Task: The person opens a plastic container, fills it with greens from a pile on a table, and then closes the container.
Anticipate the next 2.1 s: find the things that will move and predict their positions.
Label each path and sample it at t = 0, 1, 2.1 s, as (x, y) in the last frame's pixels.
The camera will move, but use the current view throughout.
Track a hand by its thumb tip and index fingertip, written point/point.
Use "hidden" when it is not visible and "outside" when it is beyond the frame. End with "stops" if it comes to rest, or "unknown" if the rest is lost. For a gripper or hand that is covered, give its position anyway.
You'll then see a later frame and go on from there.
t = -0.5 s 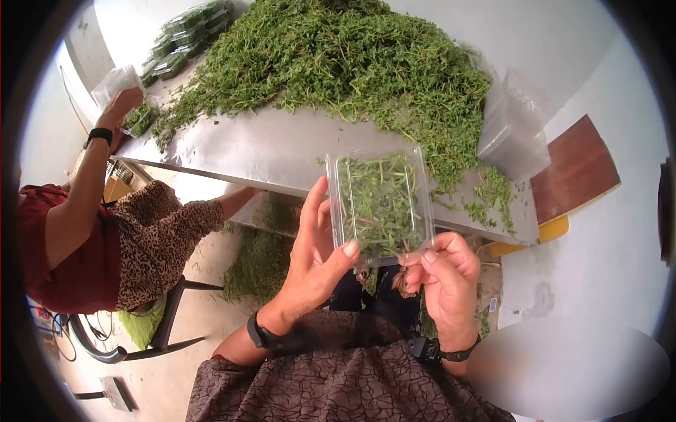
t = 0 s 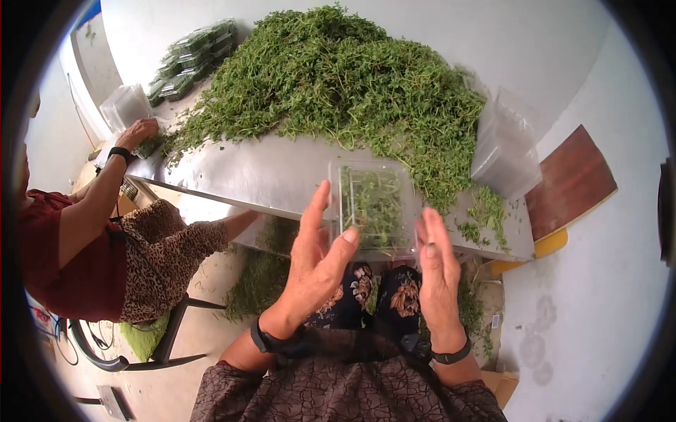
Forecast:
clear plastic clamshell container of greens: (372, 209) (362, 193) (360, 184)
left hand: (353, 231)/(329, 187) (326, 191)/(330, 171) (343, 203)/(325, 180)
right hand: (421, 246)/(430, 211) (405, 225)/(399, 204) (356, 238)/(356, 232)

